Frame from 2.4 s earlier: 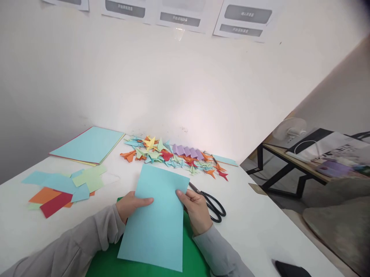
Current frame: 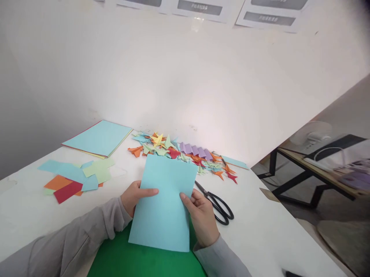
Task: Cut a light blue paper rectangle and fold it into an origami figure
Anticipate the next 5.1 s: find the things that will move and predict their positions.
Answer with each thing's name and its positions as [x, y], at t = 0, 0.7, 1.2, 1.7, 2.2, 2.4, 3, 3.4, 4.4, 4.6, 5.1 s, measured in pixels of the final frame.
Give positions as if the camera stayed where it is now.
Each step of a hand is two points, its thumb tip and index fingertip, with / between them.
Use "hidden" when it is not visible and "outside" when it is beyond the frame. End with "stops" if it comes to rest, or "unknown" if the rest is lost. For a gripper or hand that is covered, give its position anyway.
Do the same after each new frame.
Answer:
light blue paper sheet: [164, 200] [158, 189] [134, 160] [135, 165] [139, 169] [140, 170] [139, 170] [140, 170] [146, 173] stops
black scissors: [215, 202] [215, 202] [206, 198] [197, 196] [192, 214] [193, 214] [199, 204] [202, 211] [196, 222] stops
left hand: [161, 189]/[164, 185] [157, 185]/[155, 179] [133, 163]/[134, 161] [136, 165]/[137, 166] [138, 168]/[139, 168] [138, 168]/[138, 168] [139, 168]/[140, 169] [140, 169]/[141, 169] [148, 172]/[142, 164] stops
right hand: [181, 193]/[178, 188] [196, 186]/[193, 185] [214, 203]/[210, 191] [200, 198]/[202, 187] [195, 193]/[173, 194] [206, 197]/[174, 193] [203, 190]/[185, 186] [205, 191]/[179, 194] [196, 196]/[163, 200] [194, 198]/[166, 197] [197, 199]/[163, 205]

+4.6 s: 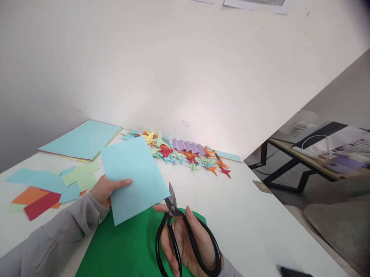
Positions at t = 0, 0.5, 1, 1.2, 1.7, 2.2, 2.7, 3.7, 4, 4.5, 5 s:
light blue paper sheet: [134, 179] [132, 179] [133, 182] [135, 182] [135, 179] [135, 179] [134, 183] [135, 170] [134, 170] [133, 169] [131, 168]
left hand: [135, 180]/[129, 167] [134, 179]/[128, 165] [128, 178]/[129, 176] [129, 178]/[132, 175] [132, 178]/[132, 180] [132, 177]/[131, 175] [134, 179]/[132, 177] [135, 178]/[129, 167] [135, 178]/[129, 166] [134, 175]/[130, 166] [133, 174]/[128, 162]
right hand: [182, 204]/[153, 203] [185, 205]/[149, 214] [191, 197]/[162, 189] [190, 196]/[162, 188] [192, 200]/[160, 190] [195, 201]/[162, 191] [192, 200]/[161, 191] [193, 199]/[169, 253] [196, 199]/[169, 248] [199, 200]/[163, 189] [197, 199]/[169, 229]

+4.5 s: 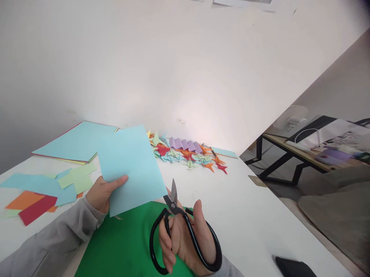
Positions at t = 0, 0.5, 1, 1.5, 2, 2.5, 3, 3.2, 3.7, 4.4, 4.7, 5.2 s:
light blue paper sheet: [130, 169] [128, 168] [134, 174] [131, 173] [133, 188] [134, 188] [133, 187] [134, 188] [131, 186] [131, 191] stops
left hand: [131, 175]/[127, 166] [129, 174]/[125, 162] [133, 179]/[132, 171] [132, 178]/[130, 171] [123, 172]/[128, 171] [130, 178]/[131, 171] [130, 178]/[130, 173] [131, 179]/[131, 173] [131, 178]/[128, 171] [131, 179]/[130, 177] stops
right hand: [195, 196]/[160, 187] [194, 196]/[166, 227] [189, 197]/[173, 253] [193, 194]/[154, 219] [188, 197]/[151, 201] [188, 196]/[152, 196] [191, 195]/[153, 197] [190, 195]/[153, 197] [189, 196]/[156, 192] [185, 198]/[151, 202] [184, 198]/[152, 199] [188, 195]/[153, 196]

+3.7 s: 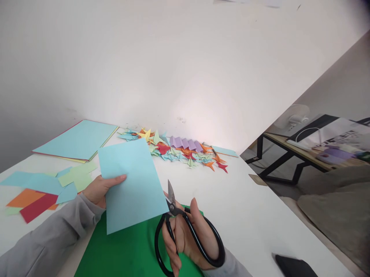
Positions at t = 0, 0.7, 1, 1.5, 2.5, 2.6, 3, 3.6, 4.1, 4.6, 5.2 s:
light blue paper sheet: [131, 185] [132, 189] [132, 189] [133, 190] [135, 193] [135, 193] [135, 195] [136, 195] [136, 205] stops
left hand: [131, 176]/[128, 169] [131, 178]/[130, 175] [132, 178]/[131, 175] [132, 179]/[130, 176] [134, 182]/[133, 179] [134, 182]/[132, 178] [136, 184]/[134, 181] [136, 184]/[134, 181] [128, 178]/[133, 181] [133, 182]/[135, 179] [133, 182]/[132, 177]
right hand: [190, 194]/[157, 191] [185, 196]/[151, 200] [184, 196]/[152, 197] [188, 194]/[154, 194] [188, 193]/[155, 194] [190, 193]/[157, 191] [188, 193]/[156, 191] [189, 192]/[159, 188] [189, 193]/[154, 195] stops

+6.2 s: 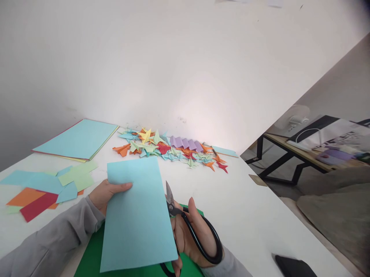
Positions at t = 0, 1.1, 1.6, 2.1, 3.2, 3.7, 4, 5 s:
light blue paper sheet: [137, 211] [139, 213] [138, 215] [142, 215] [135, 220] [139, 221] stops

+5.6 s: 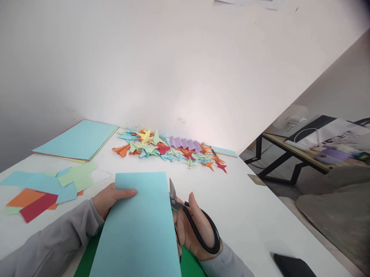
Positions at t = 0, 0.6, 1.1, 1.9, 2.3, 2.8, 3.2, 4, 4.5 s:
light blue paper sheet: [139, 226] [140, 226] [140, 225] [145, 225] [144, 225] [142, 228] [145, 228] [146, 231] [147, 231]
right hand: [187, 191]/[157, 194] [188, 189]/[161, 187] [189, 190]/[159, 190] [193, 188]/[164, 183] [196, 189]/[164, 186] [188, 190]/[156, 199] [194, 189]/[163, 186] [195, 187]/[163, 185] [192, 187]/[166, 184]

